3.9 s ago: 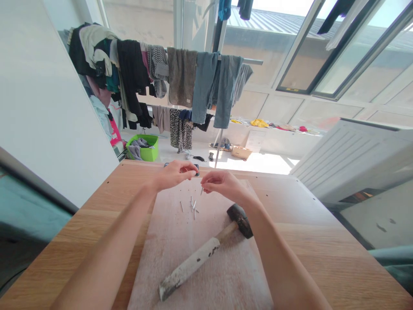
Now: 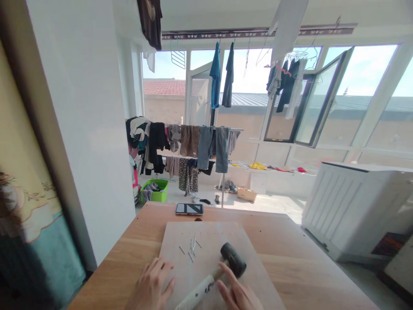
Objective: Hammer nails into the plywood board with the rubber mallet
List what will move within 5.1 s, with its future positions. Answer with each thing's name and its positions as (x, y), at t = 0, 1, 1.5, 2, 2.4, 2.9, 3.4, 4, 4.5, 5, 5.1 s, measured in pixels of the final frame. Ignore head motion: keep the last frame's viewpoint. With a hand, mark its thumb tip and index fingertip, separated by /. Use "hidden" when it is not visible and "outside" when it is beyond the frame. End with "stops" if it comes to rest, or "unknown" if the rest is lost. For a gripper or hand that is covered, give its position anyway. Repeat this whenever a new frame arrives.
rubber mallet with worn white handle: (212, 279) (244, 274) (244, 264) (243, 260) (245, 259) (246, 258) (249, 258) stops
small steel nail: hidden hidden hidden hidden (230, 253) (230, 227) (232, 229) stops
left hand: (174, 272)/(177, 268) (210, 258)/(212, 253) (192, 263)/(199, 254) (203, 258)/(209, 258) (221, 260)/(227, 259) (229, 228)/(230, 228) (230, 233)/(232, 232) stops
right hand: (216, 282)/(214, 269) (238, 256)/(243, 253) (235, 245)/(238, 246) (236, 239)/(238, 242) (236, 235)/(236, 239) (240, 234)/(238, 236) (243, 230)/(241, 230) (244, 228)/(239, 228) (244, 231)/(241, 233) stops

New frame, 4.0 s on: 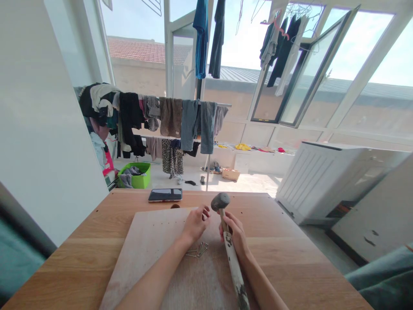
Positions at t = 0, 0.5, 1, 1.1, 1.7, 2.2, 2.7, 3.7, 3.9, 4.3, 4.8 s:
small steel nail: hidden hidden hidden hidden hidden hidden hidden hidden (206, 250) (207, 227) (200, 213)
left hand: (209, 220)/(211, 215) (208, 220)/(210, 213) (208, 220)/(211, 215) (208, 220)/(211, 215) (209, 220)/(211, 214) (208, 220)/(212, 215) (209, 220)/(212, 213) (203, 251)/(204, 243) (202, 254)/(206, 246) (202, 234)/(206, 232) (198, 219)/(202, 212)
right hand: (224, 215)/(218, 214) (223, 218)/(220, 220) (221, 220)/(218, 222) (220, 221)/(218, 222) (222, 220)/(219, 221) (216, 220)/(217, 222) (217, 219)/(219, 221) (220, 214)/(218, 216) (220, 214)/(218, 216) (219, 215)/(218, 216) (220, 220)/(219, 214)

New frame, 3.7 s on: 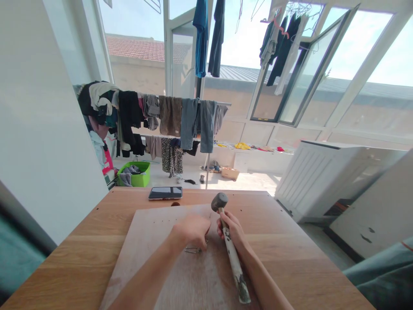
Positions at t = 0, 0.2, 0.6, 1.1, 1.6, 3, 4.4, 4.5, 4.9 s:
small steel nail: hidden (207, 246) (208, 224) (201, 210) (199, 211) (201, 213) stops
left hand: (204, 247)/(204, 240) (203, 250)/(207, 243) (202, 230)/(207, 228) (198, 216)/(202, 210) (193, 216)/(198, 216) (200, 217)/(202, 217) (204, 220)/(200, 214) (203, 220)/(199, 214) (191, 253)/(190, 251)
right hand: (220, 211)/(218, 213) (220, 211)/(218, 213) (219, 212)/(219, 213) (220, 217)/(219, 211) (219, 217)/(217, 209) (215, 222)/(208, 216) (215, 221)/(210, 213) stops

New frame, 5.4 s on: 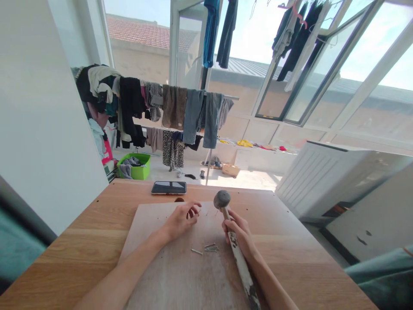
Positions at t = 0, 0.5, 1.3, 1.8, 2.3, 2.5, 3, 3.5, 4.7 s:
rubber mallet with worn white handle: (233, 240) (234, 239) (224, 242) (215, 247) (222, 237) (227, 236) (227, 236) (227, 240) (228, 246)
small steel nail: hidden hidden hidden hidden hidden hidden (216, 243) (212, 245) (191, 209)
left hand: (196, 216)/(200, 210) (196, 214)/(200, 213) (197, 215)/(202, 209) (196, 215)/(202, 209) (199, 218)/(197, 218) (210, 250)/(210, 240) (213, 254)/(215, 251) (207, 247)/(210, 250) (191, 213)/(193, 213)
right hand: (225, 219)/(219, 210) (227, 217)/(221, 209) (215, 221)/(208, 217) (207, 226)/(202, 220) (218, 220)/(214, 221) (223, 217)/(218, 215) (223, 218)/(222, 224) (222, 219)/(223, 228) (222, 221)/(220, 226)

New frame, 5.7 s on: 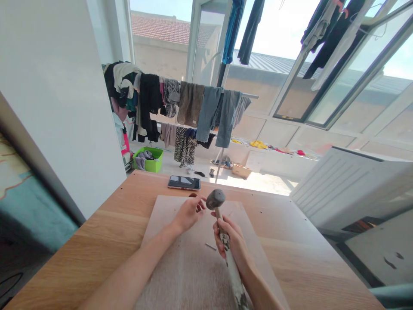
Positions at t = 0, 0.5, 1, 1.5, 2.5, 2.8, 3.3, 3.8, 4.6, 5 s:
rubber mallet with worn white handle: (225, 243) (223, 245) (235, 242) (239, 242) (229, 242) (226, 244) (223, 245) (217, 247) (234, 242) (233, 242)
small steel nail: hidden hidden hidden (224, 241) (198, 197) (199, 205) (200, 206) (197, 207) stops
left hand: (204, 211)/(208, 204) (204, 211)/(209, 205) (209, 212)/(206, 206) (221, 250)/(224, 248) (197, 202)/(201, 197) (198, 207)/(201, 206) (197, 211)/(202, 205) (194, 212)/(200, 206) (209, 225)/(209, 221) (209, 242)/(207, 241)
right hand: (218, 218)/(216, 226) (214, 221)/(209, 217) (229, 214)/(224, 214) (234, 212)/(228, 209) (224, 222)/(216, 211) (219, 225)/(211, 213) (215, 224)/(208, 214) (208, 227)/(203, 222) (228, 218)/(224, 209) (228, 218)/(224, 208)

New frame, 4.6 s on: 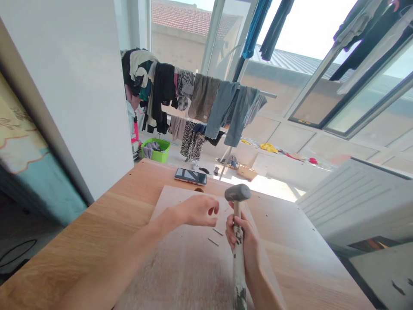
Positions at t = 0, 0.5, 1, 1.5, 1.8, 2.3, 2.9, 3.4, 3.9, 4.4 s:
rubber mallet with worn white handle: (239, 240) (238, 240) (236, 240) (230, 235) (219, 229) (212, 235) (209, 237) (208, 237) (211, 236) (230, 234)
small steel nail: (217, 232) (217, 231) (196, 191) (198, 194) (195, 196) (195, 199) (195, 199) (195, 199) (194, 203) (194, 203)
left hand: (214, 221)/(214, 216) (212, 237)/(210, 236) (195, 195)/(198, 192) (196, 199)/(198, 199) (194, 199)/(196, 200) (194, 204)/(199, 198) (194, 204)/(199, 197) (193, 205)/(197, 201) (194, 206)/(199, 197) (207, 235)/(211, 230)
right hand: (235, 216)/(231, 206) (235, 216)/(231, 206) (232, 216)/(227, 205) (222, 214)/(219, 208) (212, 206)/(210, 206) (206, 215)/(204, 210) (203, 216)/(202, 218) (201, 215)/(198, 217) (208, 211)/(204, 209) (235, 210)/(234, 204)

